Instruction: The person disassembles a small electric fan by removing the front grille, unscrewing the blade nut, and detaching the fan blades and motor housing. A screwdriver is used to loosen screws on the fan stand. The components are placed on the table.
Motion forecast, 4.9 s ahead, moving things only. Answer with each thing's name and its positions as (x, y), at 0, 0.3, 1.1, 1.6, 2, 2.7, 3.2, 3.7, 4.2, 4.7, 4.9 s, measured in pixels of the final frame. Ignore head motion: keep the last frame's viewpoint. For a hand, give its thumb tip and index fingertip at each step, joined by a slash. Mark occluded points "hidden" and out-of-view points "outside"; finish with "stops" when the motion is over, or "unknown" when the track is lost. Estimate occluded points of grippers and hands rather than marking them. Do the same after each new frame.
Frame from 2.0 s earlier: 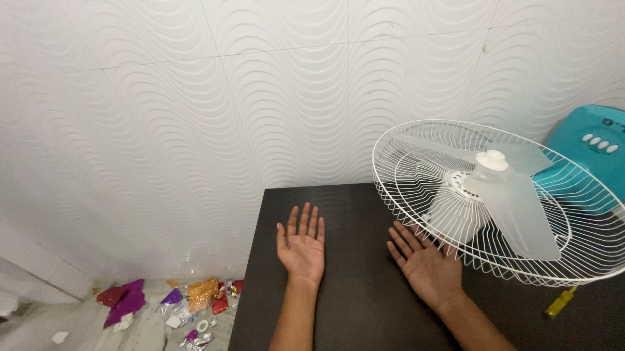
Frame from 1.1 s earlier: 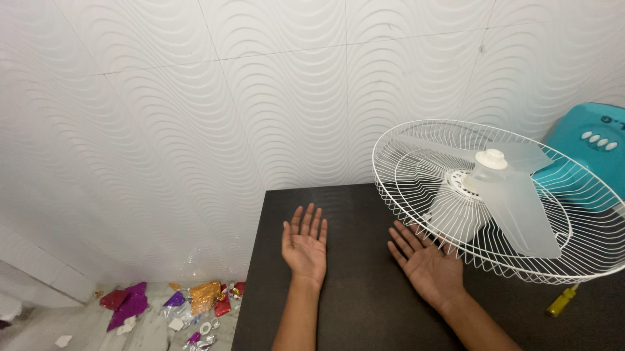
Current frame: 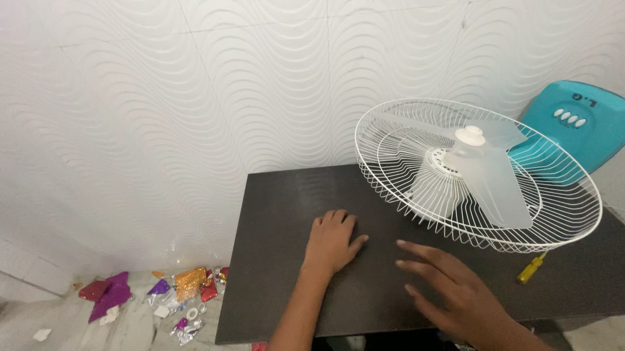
teal table fan with white wire grille: (485, 166) (485, 166) (455, 179) (369, 209) stops
translucent three-blade fan propeller: (471, 152) (471, 152) (471, 152) (471, 152) (471, 152) (353, 196) (342, 199) (348, 206) (341, 204) (336, 197) (333, 194)
white round blade nut: (471, 136) (471, 136) (471, 136) (471, 136) (362, 190) (357, 193) (348, 202) (354, 210) (347, 209) (343, 203) (340, 203)
left hand: (364, 239)/(352, 219) (346, 172)/(350, 165) (345, 205)/(324, 175) (237, 224)/(221, 188) (285, 195)/(258, 152) (335, 234)/(345, 173) (344, 244)/(332, 191) (345, 249)/(335, 190) (342, 255)/(333, 196) stops
right hand: (411, 294)/(403, 265) (508, 276)/(533, 232) (500, 279)/(501, 263) (409, 228)/(408, 206) (355, 194)/(354, 174) (347, 191)/(353, 171) (346, 209)/(344, 182) (341, 201)/(347, 182) (342, 205)/(344, 185) (339, 205)/(339, 185) (339, 208)/(338, 186)

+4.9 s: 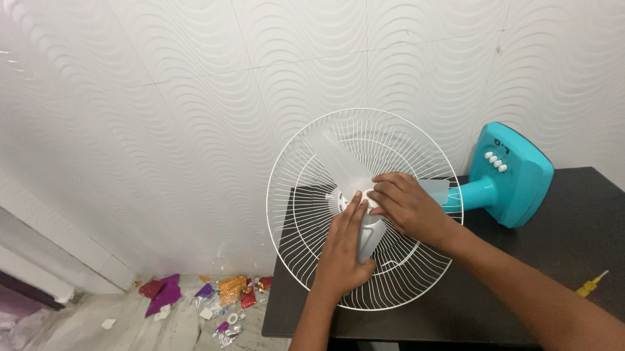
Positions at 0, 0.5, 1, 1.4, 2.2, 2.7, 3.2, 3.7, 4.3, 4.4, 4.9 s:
white round blade nut: (370, 199) (361, 202) stops
left hand: (370, 262)/(364, 202) (359, 260)/(334, 203) (358, 263)/(337, 203) (358, 259)/(339, 203) (360, 260)/(339, 206) (364, 262)/(336, 209) (366, 263)/(339, 209) (365, 263)/(339, 208) (385, 241)/(352, 197) (386, 241)/(354, 195) (390, 252)/(351, 201)
right hand: (370, 214)/(369, 194) (356, 213)/(383, 201) (354, 209)/(376, 204) (355, 205)/(378, 208) (350, 210)/(372, 202) (348, 211)/(373, 200) (347, 206)/(374, 215) (349, 204)/(371, 205) (363, 224)/(362, 190) stops

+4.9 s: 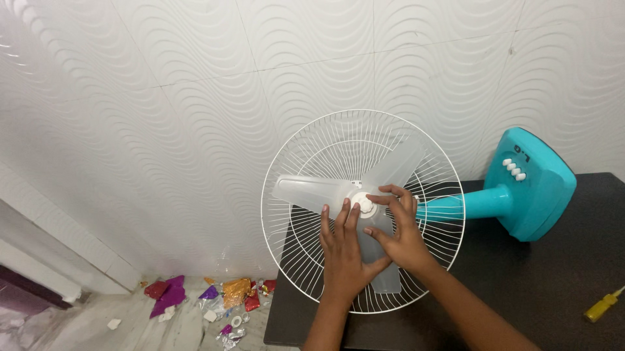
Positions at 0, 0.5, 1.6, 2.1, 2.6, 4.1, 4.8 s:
right hand: (364, 232)/(367, 199) (374, 219)/(370, 191) (356, 227)/(369, 192) (364, 226)/(366, 217) (364, 225)/(370, 198) (365, 227)/(372, 207) (366, 226)/(373, 204)

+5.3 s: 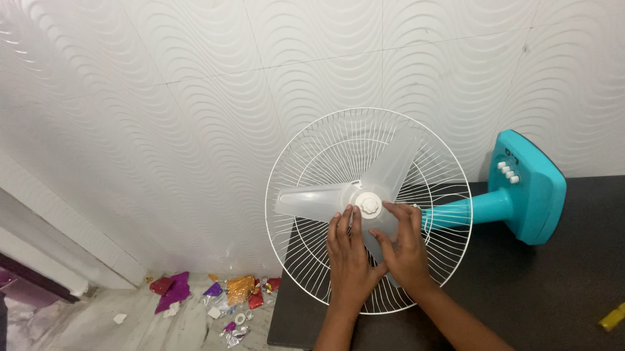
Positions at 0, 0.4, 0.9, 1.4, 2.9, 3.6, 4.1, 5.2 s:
left hand: (398, 260)/(356, 212) (400, 256)/(361, 213) (401, 259)/(359, 212) (402, 258)/(360, 212) (399, 258)/(359, 212) (402, 260)/(359, 212) (399, 260)/(359, 213) (399, 260)/(375, 209)

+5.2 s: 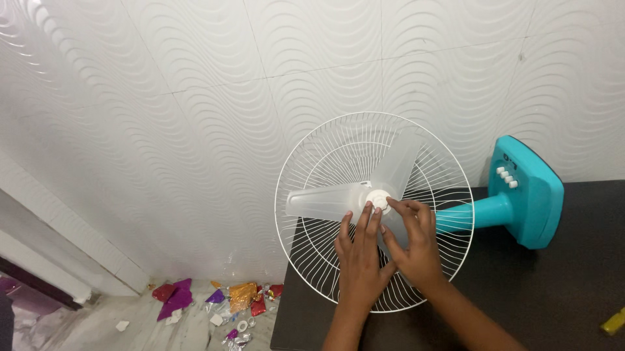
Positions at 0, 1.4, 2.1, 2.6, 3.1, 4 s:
translucent three-blade fan propeller: (376, 202) (385, 202) (383, 201) (383, 200) (385, 200) (404, 207)
white round blade nut: (378, 202) (366, 243) stops
left hand: (400, 262)/(376, 211) (354, 246)/(356, 227) (366, 244)/(360, 229) (368, 242)/(360, 227) (368, 242)/(361, 228) (368, 245)/(359, 233)
right hand: (382, 229)/(389, 200) (412, 237)/(420, 215) (414, 238)/(405, 235) (415, 236)/(406, 232) (417, 235)/(409, 233) (444, 241)/(433, 238)

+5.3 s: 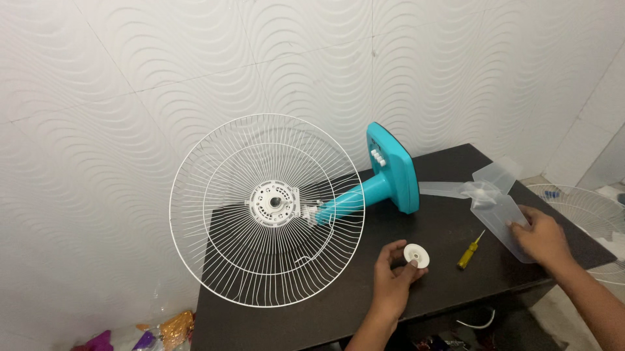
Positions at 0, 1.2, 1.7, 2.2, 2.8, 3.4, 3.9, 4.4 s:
white round blade nut: (416, 256) (460, 208) stops
left hand: (414, 262)/(404, 245) (411, 262)/(400, 244) (316, 238)/(312, 225) (278, 217)/(266, 195) (278, 225)/(268, 198) (273, 223)/(270, 195) (286, 218)/(263, 205) (277, 213)/(280, 191)
right hand: (509, 223)/(521, 208) (460, 221)/(466, 213) (353, 234)/(351, 228) (307, 261)/(307, 252) (297, 239)/(304, 229) (284, 239)/(288, 205) (284, 239)/(288, 204) (286, 239)/(282, 212)

